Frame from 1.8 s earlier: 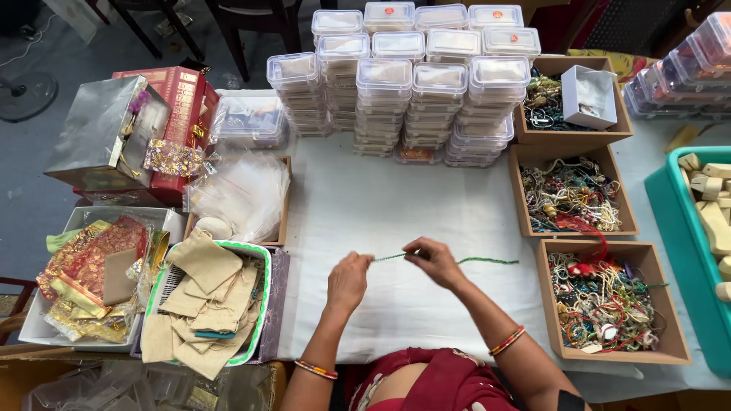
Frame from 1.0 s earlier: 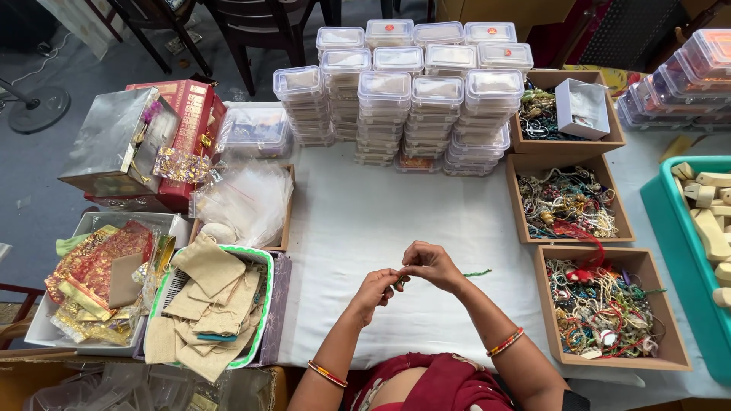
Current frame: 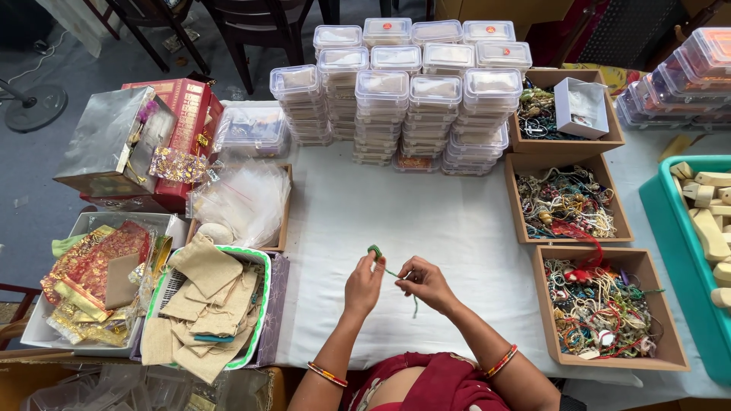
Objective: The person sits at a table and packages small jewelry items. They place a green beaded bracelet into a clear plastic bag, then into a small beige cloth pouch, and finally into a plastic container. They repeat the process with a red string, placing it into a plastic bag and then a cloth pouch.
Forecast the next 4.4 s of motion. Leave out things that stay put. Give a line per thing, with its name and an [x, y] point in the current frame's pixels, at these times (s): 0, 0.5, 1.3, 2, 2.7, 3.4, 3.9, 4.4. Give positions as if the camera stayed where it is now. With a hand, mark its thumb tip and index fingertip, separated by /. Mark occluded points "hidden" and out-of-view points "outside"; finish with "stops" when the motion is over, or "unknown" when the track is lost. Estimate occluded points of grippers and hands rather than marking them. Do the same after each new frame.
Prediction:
green beaded string: [380, 259] [392, 265] [397, 277] [400, 279] [398, 285] [419, 276] stops
left hand: [379, 255]/[380, 253] [386, 258]/[399, 264] [403, 278]/[404, 280] [398, 276]/[401, 275] [385, 283]/[383, 279] [271, 198]/[260, 182] [271, 200]/[263, 191] [235, 206]/[227, 199]
right hand: [398, 282]/[402, 278] [407, 272]/[410, 270] [402, 273]/[402, 270] [406, 276]/[404, 273] [403, 281]/[399, 278] [422, 272]/[419, 270] stops

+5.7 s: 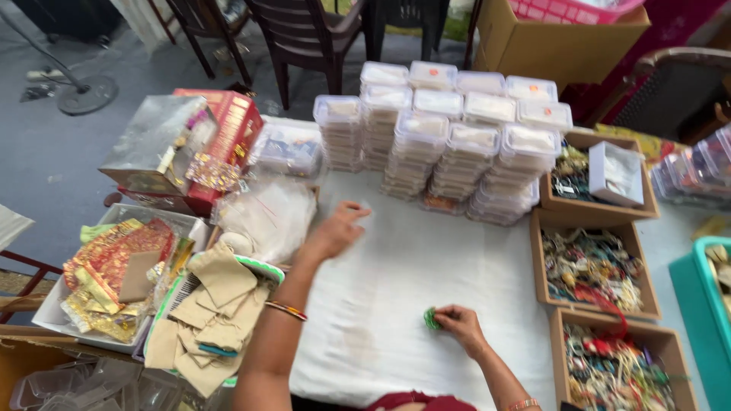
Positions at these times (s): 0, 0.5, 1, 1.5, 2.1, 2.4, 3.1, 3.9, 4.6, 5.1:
green beaded string: [432, 319] [442, 327] [428, 316] [425, 325] [424, 304] hidden hidden [423, 312] [419, 299] [417, 290]
small clear plastic bag: [343, 196] [399, 262] [408, 274] [406, 276] [397, 285] [395, 290] [416, 307] [444, 289] [451, 288] [452, 284]
left hand: [361, 231]/[367, 212] [399, 298]/[397, 292] [412, 304]/[409, 297] [414, 302]/[412, 304] [416, 313]/[421, 296] [416, 301]/[423, 298] [413, 323]/[386, 278] [417, 303]/[428, 300] [393, 293]/[401, 289] [405, 288]/[404, 286]
right hand: [439, 315]/[435, 312] [449, 323]/[446, 320] [438, 314]/[435, 309] [432, 318]/[431, 316] [437, 304]/[432, 295] [426, 317]/[439, 283] [436, 295]/[436, 288] [485, 283]/[482, 273] [501, 282]/[495, 282] [498, 278]/[503, 279]

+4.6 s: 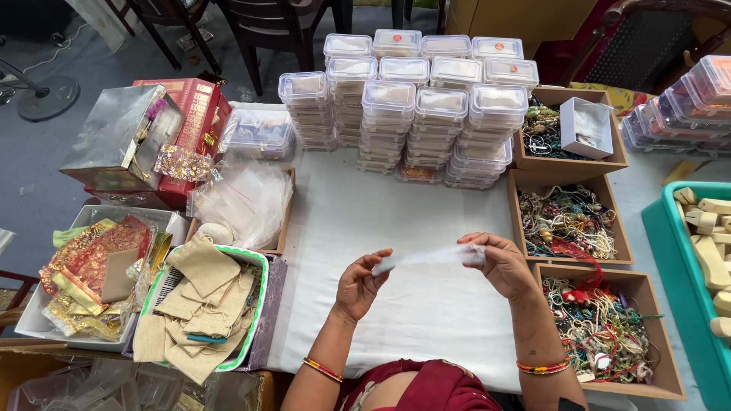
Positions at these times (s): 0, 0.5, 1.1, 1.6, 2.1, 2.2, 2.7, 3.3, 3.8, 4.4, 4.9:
green beaded string: [400, 272] [398, 264] [398, 272] [403, 277] [414, 272] [418, 276] [415, 285] [415, 282] [404, 286] [419, 282] [429, 280]
small clear plastic bag: [428, 257] [431, 254] [431, 264] [430, 251] [428, 237] [430, 242] [415, 273] [416, 258] [409, 279] [412, 283] [430, 280]
left hand: [373, 268]/[380, 263] [386, 263]/[386, 261] [396, 272]/[393, 268] [400, 282]/[397, 277] [412, 276]/[406, 275] [415, 277]/[409, 276] [404, 270]/[405, 271] [408, 272]/[411, 262] [398, 271]/[399, 269] [409, 280]/[409, 275] [335, 256]/[332, 255]
right hand: [476, 247]/[471, 247] [475, 243]/[480, 244] [466, 247]/[466, 234] [502, 225]/[505, 210] [442, 262]/[433, 246] [428, 269]/[422, 262] [426, 272]/[415, 266] [424, 274]/[424, 271] [429, 290]/[416, 272] [414, 290]/[414, 266] [436, 277]/[435, 266]

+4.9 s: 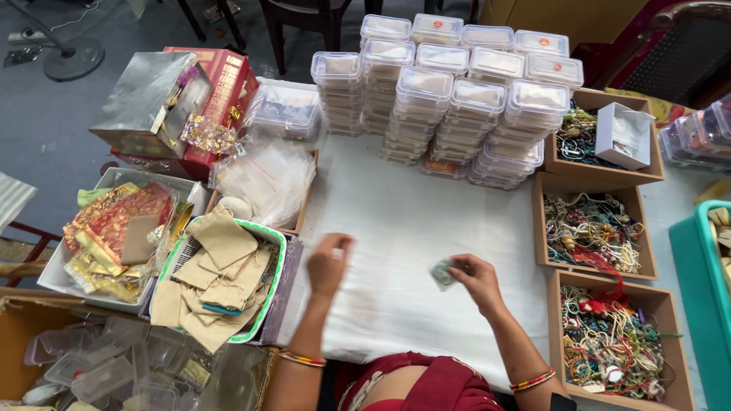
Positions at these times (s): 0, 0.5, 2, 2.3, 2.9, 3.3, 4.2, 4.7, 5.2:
green beaded string: [442, 273] [456, 279] [423, 296] [420, 291] [417, 298] hidden hidden hidden hidden
small clear plastic bag: [443, 273] [456, 280] [424, 295] [421, 290] [417, 298] [417, 299] hidden hidden hidden
small beige cloth pouch: hidden hidden [400, 260] [401, 260] [397, 262] [402, 263] [398, 261] [394, 260] [409, 248]
left hand: [351, 241]/[348, 239] [224, 271]/[219, 273] [402, 284]/[409, 276] [403, 288]/[409, 271] [409, 279]/[409, 269] [411, 285]/[414, 277] [408, 285]/[409, 283] [379, 250]/[373, 241] [391, 238]/[407, 226]
right hand: [450, 271]/[448, 260] [465, 276]/[466, 268] [432, 288]/[427, 278] [427, 286]/[424, 278] [418, 283]/[420, 278] [423, 278]/[425, 274] [414, 293]/[414, 284] [414, 286]/[414, 279] [420, 282]/[422, 272]

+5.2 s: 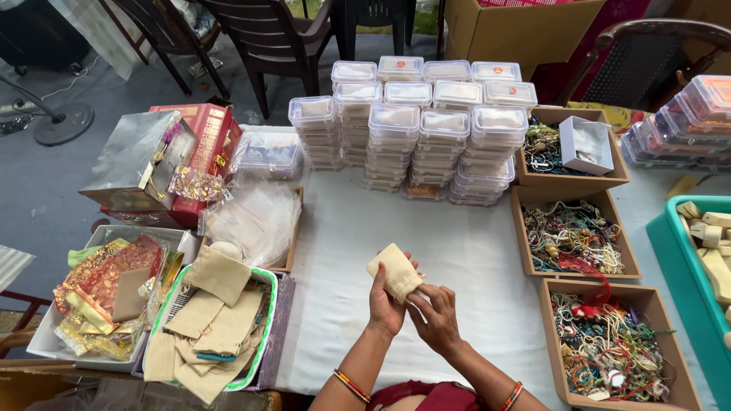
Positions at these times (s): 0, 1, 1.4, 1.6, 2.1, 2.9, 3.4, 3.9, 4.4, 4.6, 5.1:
small beige cloth pouch: [395, 272] [406, 282] [406, 281] [406, 284] [408, 285] [411, 284] [412, 295] [414, 292] [410, 295] [411, 291] [411, 289]
left hand: [377, 263]/[392, 250] [404, 308]/[399, 293] [401, 302]/[403, 296] [404, 305]/[402, 293] [401, 305]/[403, 297] [403, 304]/[406, 298] [387, 313]/[386, 307] [406, 301]/[408, 291] [405, 305]/[399, 301] [409, 304]/[406, 295] [411, 312]/[409, 304]
right hand: [410, 304]/[410, 294] [414, 322]/[417, 299] [408, 322]/[413, 300] [409, 322]/[412, 304] [411, 312]/[410, 299] [416, 311]/[423, 283] [432, 318]/[434, 308] [419, 303]/[412, 300] [417, 303]/[416, 296] [415, 301]/[413, 293] [417, 305]/[419, 289]

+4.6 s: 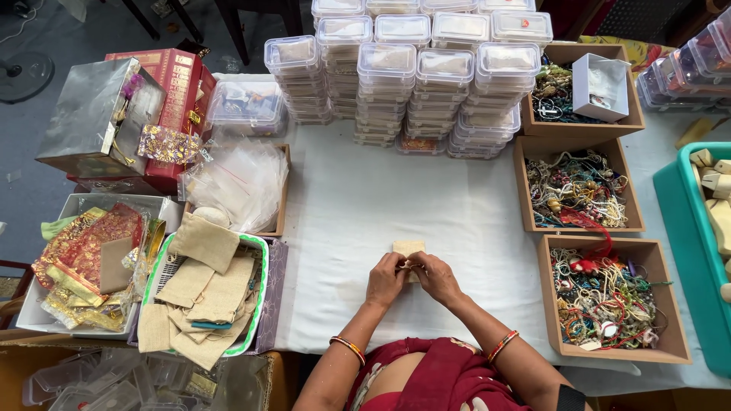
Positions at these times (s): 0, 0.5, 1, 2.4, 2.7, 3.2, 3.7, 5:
small beige cloth pouch: [408, 256] [408, 254] [408, 255] [412, 254] [415, 236] [411, 244] [403, 257] [417, 269]
left hand: [406, 269]/[403, 260] [408, 277]/[406, 269] [408, 278]/[402, 270] [410, 256]/[404, 253] [415, 241]/[407, 240] [401, 248]/[403, 244] [394, 272]/[398, 264] [415, 269]/[412, 258]
right hand: [412, 266]/[411, 258] [415, 269]/[416, 254] [414, 276]/[412, 270] [418, 260]/[424, 255] [422, 244]/[428, 239] [420, 251]/[418, 246] [413, 271]/[414, 267] [420, 260]/[420, 261]

